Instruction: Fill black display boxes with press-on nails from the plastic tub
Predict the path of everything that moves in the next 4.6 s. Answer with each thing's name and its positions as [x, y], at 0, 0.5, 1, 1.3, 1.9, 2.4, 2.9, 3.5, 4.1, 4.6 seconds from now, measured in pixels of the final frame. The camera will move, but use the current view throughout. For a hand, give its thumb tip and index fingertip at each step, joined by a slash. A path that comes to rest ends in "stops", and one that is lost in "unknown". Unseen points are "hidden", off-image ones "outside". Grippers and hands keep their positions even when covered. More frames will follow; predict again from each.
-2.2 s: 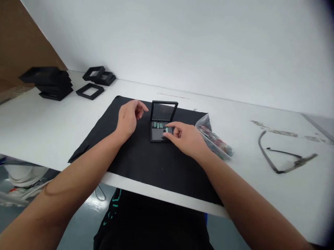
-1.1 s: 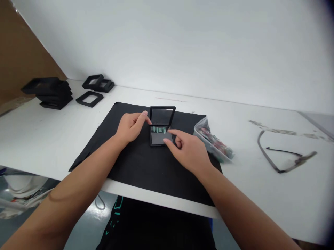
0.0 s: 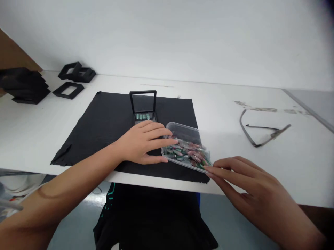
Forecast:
clear plastic tub of press-on nails: [186, 148] [183, 149] [184, 148] [184, 147] [185, 147] [186, 146] [179, 141] [175, 137] stops
green press-on nail: hidden hidden hidden hidden [178, 149] [195, 145] [185, 142] [169, 144] stops
left hand: [167, 160]/[176, 142] [164, 169]/[170, 150] [166, 164]/[169, 150] [167, 164]/[169, 149] [167, 164]/[170, 150] [168, 165]/[172, 152] [170, 161]/[172, 125] [168, 150]/[167, 142] [169, 149]/[168, 143] [168, 146]/[169, 141]
right hand: [213, 176]/[205, 171] [187, 157]/[182, 155] [187, 153]/[185, 156] [189, 148]/[186, 152] [182, 148]/[179, 149] [194, 146]/[191, 146] [183, 144]/[185, 145] [168, 145]/[170, 150] [166, 153]/[169, 146] [165, 155]/[172, 152]

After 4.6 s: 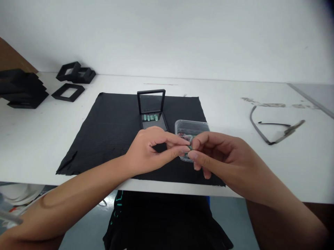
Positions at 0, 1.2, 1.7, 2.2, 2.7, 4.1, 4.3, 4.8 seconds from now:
clear plastic tub of press-on nails: [194, 140] [194, 140] [194, 140] [197, 139] [218, 128] stops
green press-on nail: [190, 148] [194, 167] [177, 139] [166, 156] [181, 165] [185, 154] [186, 151] hidden
left hand: [190, 151]/[190, 145] [191, 171]/[189, 164] [176, 142]/[174, 141] [170, 151]/[152, 164] [176, 158]/[171, 159] [182, 166]/[178, 152] [180, 162]/[176, 153] [165, 138]/[163, 136]
right hand: [187, 161]/[193, 157] [198, 181]/[201, 175] [204, 150]/[208, 150] [194, 156]/[196, 152] [206, 171]/[194, 148] [183, 148]/[178, 144] [177, 153]/[176, 141] [176, 119]/[174, 121]

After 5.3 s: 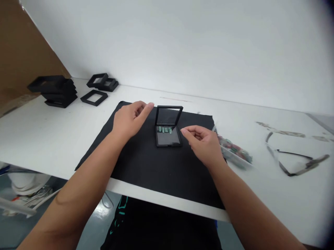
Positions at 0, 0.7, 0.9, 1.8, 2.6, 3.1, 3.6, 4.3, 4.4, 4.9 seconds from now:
green press-on nail: hidden hidden hidden [175, 137] [184, 130] [177, 131] [171, 130] stops
left hand: [153, 106]/[148, 114] [126, 141]/[130, 126] [124, 140]/[123, 133] [178, 136]/[179, 128] [157, 110]/[162, 110] [137, 100]/[139, 105] [147, 106]/[147, 112] [144, 112]/[143, 112] [144, 113]/[144, 112] [150, 116]/[148, 115]
right hand: [181, 129]/[182, 134] [181, 133]/[182, 138] [182, 133]/[182, 139] [180, 141]/[175, 133] [184, 133]/[179, 129] [180, 132]/[176, 128] [172, 132]/[173, 128] stops

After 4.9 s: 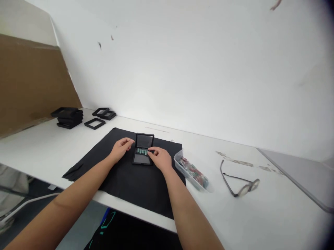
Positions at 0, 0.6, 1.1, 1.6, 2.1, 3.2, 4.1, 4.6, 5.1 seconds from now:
clear plastic tub of press-on nails: [192, 172] [192, 172] [192, 172] [192, 172] [174, 175] [165, 191] [166, 190] [166, 191] [163, 189]
green press-on nail: hidden hidden hidden hidden hidden hidden [180, 176] [173, 181] [171, 188]
left hand: [134, 140]/[133, 140] [136, 144]/[136, 142] [137, 145]/[137, 144] [134, 141]/[133, 141] [146, 164]/[146, 164] [151, 187]/[148, 187] [151, 186]/[149, 185] [152, 186]/[152, 184] [153, 182]/[155, 180]
right hand: [149, 153]/[151, 151] [148, 154]/[152, 152] [149, 154]/[152, 151] [166, 160]/[168, 156] [186, 194]/[181, 193] [175, 190]/[171, 191] [183, 177]/[182, 176] [172, 182]/[173, 179] [170, 187]/[172, 184]

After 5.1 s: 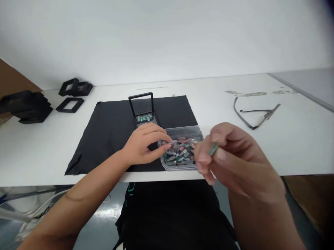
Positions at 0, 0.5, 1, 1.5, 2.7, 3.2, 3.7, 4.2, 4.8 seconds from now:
clear plastic tub of press-on nails: [182, 149] [182, 149] [177, 140] stops
green press-on nail: [213, 149] hidden [176, 157] [170, 159] [240, 155] [234, 151] [169, 163] [175, 160] [174, 155]
left hand: [170, 147]/[171, 144] [174, 167]/[174, 150] [167, 155]/[166, 130] [162, 164]/[171, 152] [172, 154]/[171, 148] [170, 152]/[170, 146] [169, 158]/[177, 153] [170, 156]/[177, 156] [174, 155]/[170, 151]

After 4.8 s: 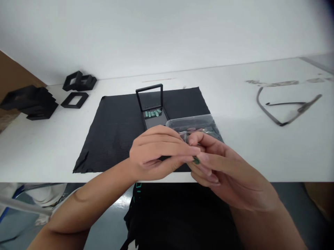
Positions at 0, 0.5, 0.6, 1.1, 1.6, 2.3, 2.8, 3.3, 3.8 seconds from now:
green press-on nail: [196, 160] [182, 148] [182, 150] [188, 166] [191, 171] [188, 156] [184, 153] hidden hidden
left hand: [195, 159]/[192, 155] [174, 153]/[174, 157] [177, 155]/[174, 157] [196, 165]/[181, 150] [201, 186]/[192, 160] [186, 161]/[182, 160] [191, 163]/[183, 156] [184, 153]/[193, 151] [188, 155]/[192, 153]
right hand: [194, 150]/[191, 149] [180, 155]/[183, 147] [182, 155]/[182, 151] [185, 162]/[184, 167] [191, 168]/[190, 172] [184, 155]/[181, 156] [186, 153]/[178, 157] [192, 155]/[184, 149] [191, 160]/[186, 156]

